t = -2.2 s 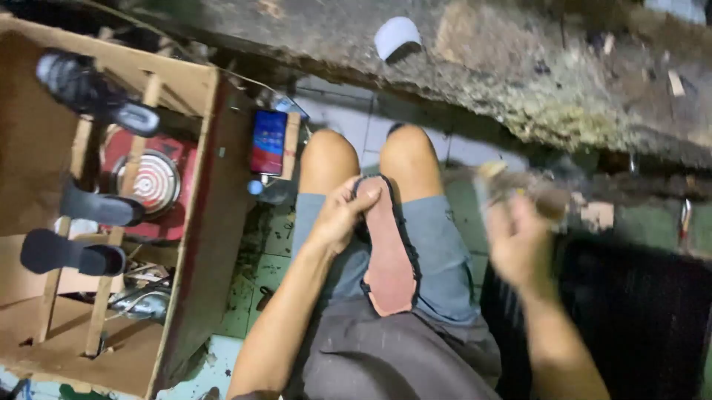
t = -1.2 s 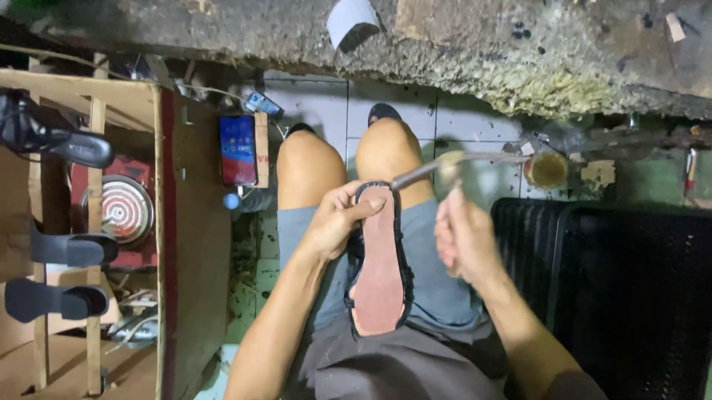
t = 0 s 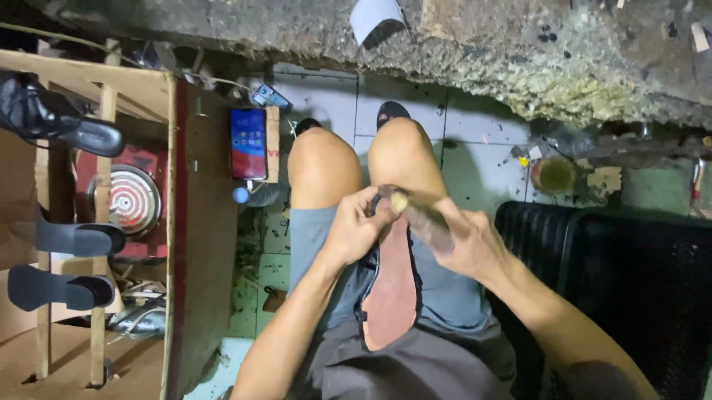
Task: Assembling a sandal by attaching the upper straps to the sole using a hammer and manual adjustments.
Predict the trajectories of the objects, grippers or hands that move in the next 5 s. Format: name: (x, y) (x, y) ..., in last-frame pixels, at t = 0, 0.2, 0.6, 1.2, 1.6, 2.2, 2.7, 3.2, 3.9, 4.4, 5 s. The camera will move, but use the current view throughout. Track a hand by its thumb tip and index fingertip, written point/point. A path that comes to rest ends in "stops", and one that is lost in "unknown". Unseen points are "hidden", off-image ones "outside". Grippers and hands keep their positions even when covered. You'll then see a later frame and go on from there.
wooden-handled hammer: (425, 222) (425, 221) (508, 227) (440, 249) (451, 238) (465, 266) (457, 258) (445, 241) (474, 190) (466, 201) (473, 206)
black strappy sandal upper with pink underside: (390, 273) (390, 272) (336, 127) (314, 160) (330, 164) (377, 244) (395, 248) (384, 245) (392, 246) (395, 248) (391, 252)
left hand: (402, 208)/(403, 205) (397, 210)/(398, 207) (309, 206)/(291, 179) (370, 228)/(359, 214) (381, 236)/(370, 221) (366, 209)/(361, 194) (397, 203)/(387, 188) (392, 203)/(387, 187) (404, 205)/(402, 179) (409, 208)/(407, 181) (399, 222)/(393, 192)
right hand: (425, 228)/(435, 219) (422, 223)/(436, 215) (483, 243)/(485, 271) (425, 263)/(427, 253) (431, 254)/(439, 252) (445, 283)/(452, 274) (431, 260)/(449, 257) (427, 239)/(448, 244) (451, 204)/(458, 232) (434, 211)/(459, 225) (453, 215)/(467, 226)

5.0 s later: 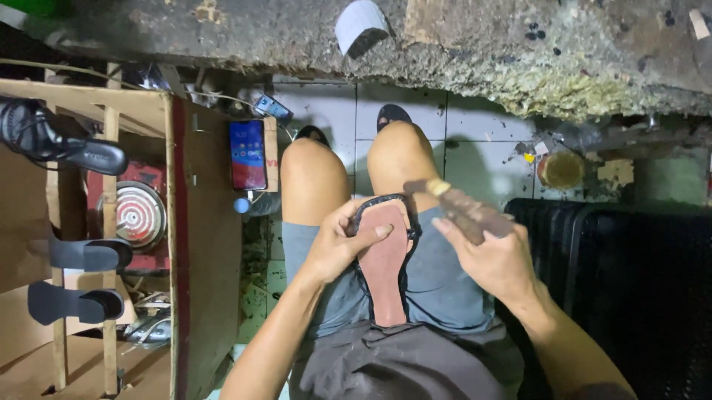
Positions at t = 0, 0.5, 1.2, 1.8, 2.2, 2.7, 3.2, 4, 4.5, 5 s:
wooden-handled hammer: (462, 211) (408, 226) (409, 231) (408, 254) (424, 258) (516, 49) stops
black strappy sandal upper with pink underside: (384, 260) (386, 262) (388, 270) (389, 273) (387, 266) (371, 246) (369, 220) (346, 235) (344, 235) (352, 257)
left hand: (390, 229)/(384, 199) (398, 225)/(391, 218) (393, 226)/(387, 220) (391, 247)/(379, 226) (392, 249)/(377, 221) (335, 213)/(320, 233) (339, 211)/(339, 174) (345, 248)/(333, 237) (340, 240)/(338, 233) (349, 263)/(344, 254)
right hand: (444, 221)/(459, 231) (429, 220)/(436, 221) (433, 235)/(432, 234) (418, 258)/(422, 255) (443, 240)/(439, 243) (477, 119)/(488, 112) (412, 264)/(398, 255) (430, 237)/(387, 247) (383, 256)/(379, 248) (364, 266)/(365, 261)

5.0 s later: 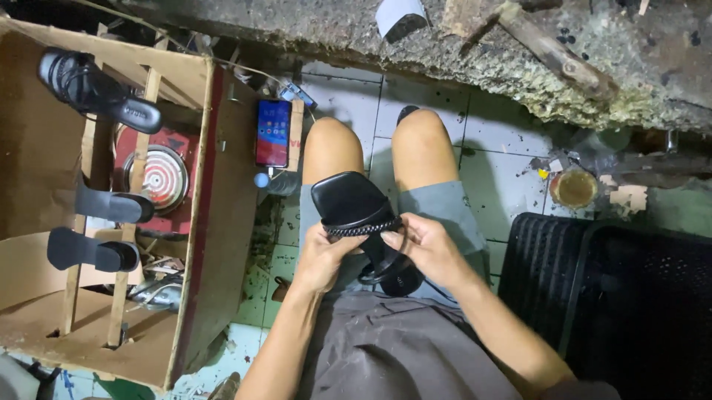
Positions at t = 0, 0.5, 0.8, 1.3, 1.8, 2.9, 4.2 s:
black strappy sandal upper with pink underside: (366, 231) (405, 240) (407, 243) (398, 237) (392, 250) (388, 226) (382, 265)
black heeled outsole: (113, 204) (113, 204) (113, 204) (100, 202) (353, 188) (466, 234) (397, 254)
left hand: (362, 239)/(358, 230) (388, 229)/(388, 222) (394, 238)/(394, 232) (155, 206)/(101, 201) (376, 282)/(364, 249) (353, 181)/(363, 161) (378, 230)/(380, 195)
right hand: (378, 237)/(379, 234) (407, 196)/(407, 197) (405, 197)/(402, 183) (392, 170)/(384, 173) (386, 201)/(380, 175) (485, 238)/(475, 221) (415, 262)/(409, 245)

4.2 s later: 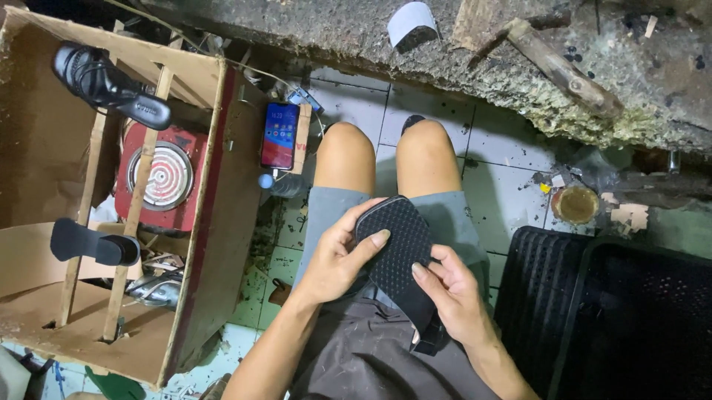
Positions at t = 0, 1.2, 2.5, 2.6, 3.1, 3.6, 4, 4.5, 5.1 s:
black strappy sandal upper with pink underside: (384, 272) (398, 240) (419, 223) (418, 225) (419, 228) (408, 226) (368, 225) (424, 187) (406, 204)
black heeled outsole: (400, 261) (399, 263) (433, 260) (433, 261) (431, 259) (418, 253) (380, 241) (413, 207) (405, 217)
left hand: (382, 236)/(386, 202) (355, 254)/(324, 230) (397, 224)/(421, 209) (397, 229)/(421, 214) (398, 232)/(424, 220) (396, 242)/(419, 219) (386, 245)/(384, 211) (371, 218)/(348, 187) (370, 244)/(373, 194)
right hand: (417, 271)/(411, 253) (450, 297)/(443, 250) (402, 251)/(476, 201) (403, 254)/(476, 200) (404, 259)/(469, 192) (395, 254)/(450, 184) (368, 243)/(414, 211) (476, 189)/(485, 174) (401, 229)/(418, 221)

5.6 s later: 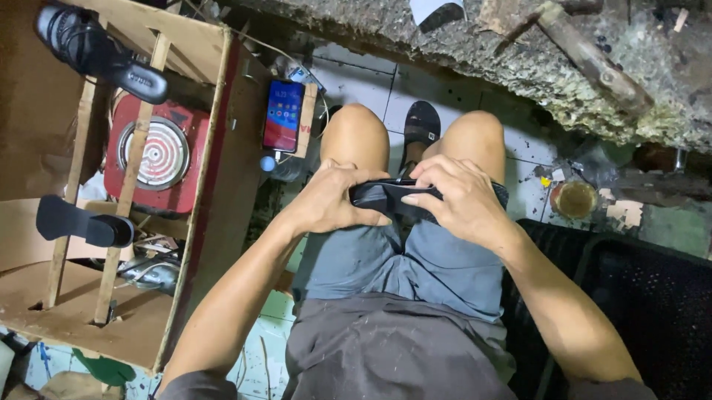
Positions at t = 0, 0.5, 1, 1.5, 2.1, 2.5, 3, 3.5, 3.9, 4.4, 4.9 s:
black strappy sandal upper with pink underside: (414, 184) (411, 189) (404, 203) (400, 206) (398, 209) (408, 200) (418, 199) (414, 204) (412, 205) (409, 213) (399, 214)
black heeled outsole: (414, 200) (413, 204) (408, 218) (400, 218) (397, 224) (410, 217) (419, 218) (416, 217) (413, 216) (410, 225) (395, 228)
left hand: (383, 228)/(389, 179) (382, 231)/(390, 185) (380, 238)/(388, 203) (386, 223)/(392, 209) (368, 239)/(369, 207) (398, 227)/(406, 194) (418, 222)/(405, 198) (421, 226)/(410, 209) (417, 220)/(410, 208) (404, 227)/(410, 212) (398, 232)/(392, 184)
right hand: (406, 200)/(423, 190) (398, 199)/(418, 190) (391, 206)/(404, 206) (400, 215)/(397, 210) (389, 225)/(395, 201) (414, 223)/(417, 192) (428, 213)/(439, 193) (434, 216)/(425, 205) (430, 218)/(423, 205) (429, 224)/(426, 222) (397, 224)/(415, 219)

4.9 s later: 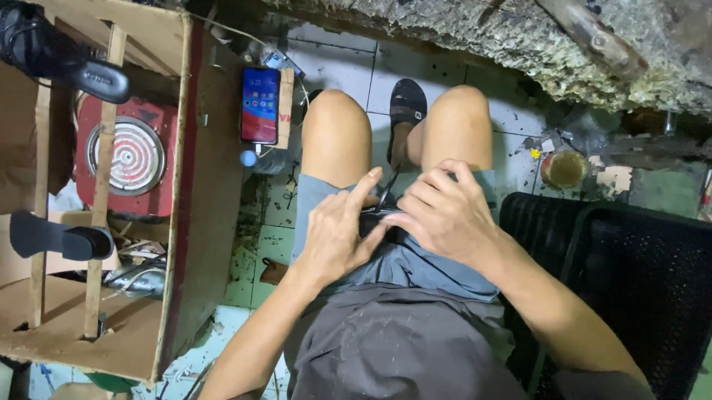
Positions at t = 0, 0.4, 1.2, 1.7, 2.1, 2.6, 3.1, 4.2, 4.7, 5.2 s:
black strappy sandal upper with pink underside: (387, 202) (412, 189) (420, 190) (415, 189) (416, 189) (438, 185) (453, 186) (448, 196) (467, 202) (425, 210)
black heeled outsole: (385, 218) (409, 206) (416, 209) (413, 209) (410, 209) (425, 201) (438, 205) (432, 214) (452, 233) (418, 243)
left hand: (388, 221)/(377, 172) (408, 206)/(408, 193) (412, 204)/(419, 196) (402, 197)/(406, 196) (400, 196)/(410, 193) (444, 204)/(448, 188) (445, 203)/(451, 199) (447, 216)/(439, 209) (469, 239)/(435, 194) (417, 247)/(405, 221)
right hand: (386, 214)/(404, 205) (429, 208)/(436, 195) (435, 205)/(431, 199) (430, 207)/(426, 198) (421, 209)/(425, 196) (450, 201)/(457, 187) (466, 199)/(464, 195) (458, 217)/(470, 208) (467, 239)/(468, 238) (418, 250)/(424, 243)

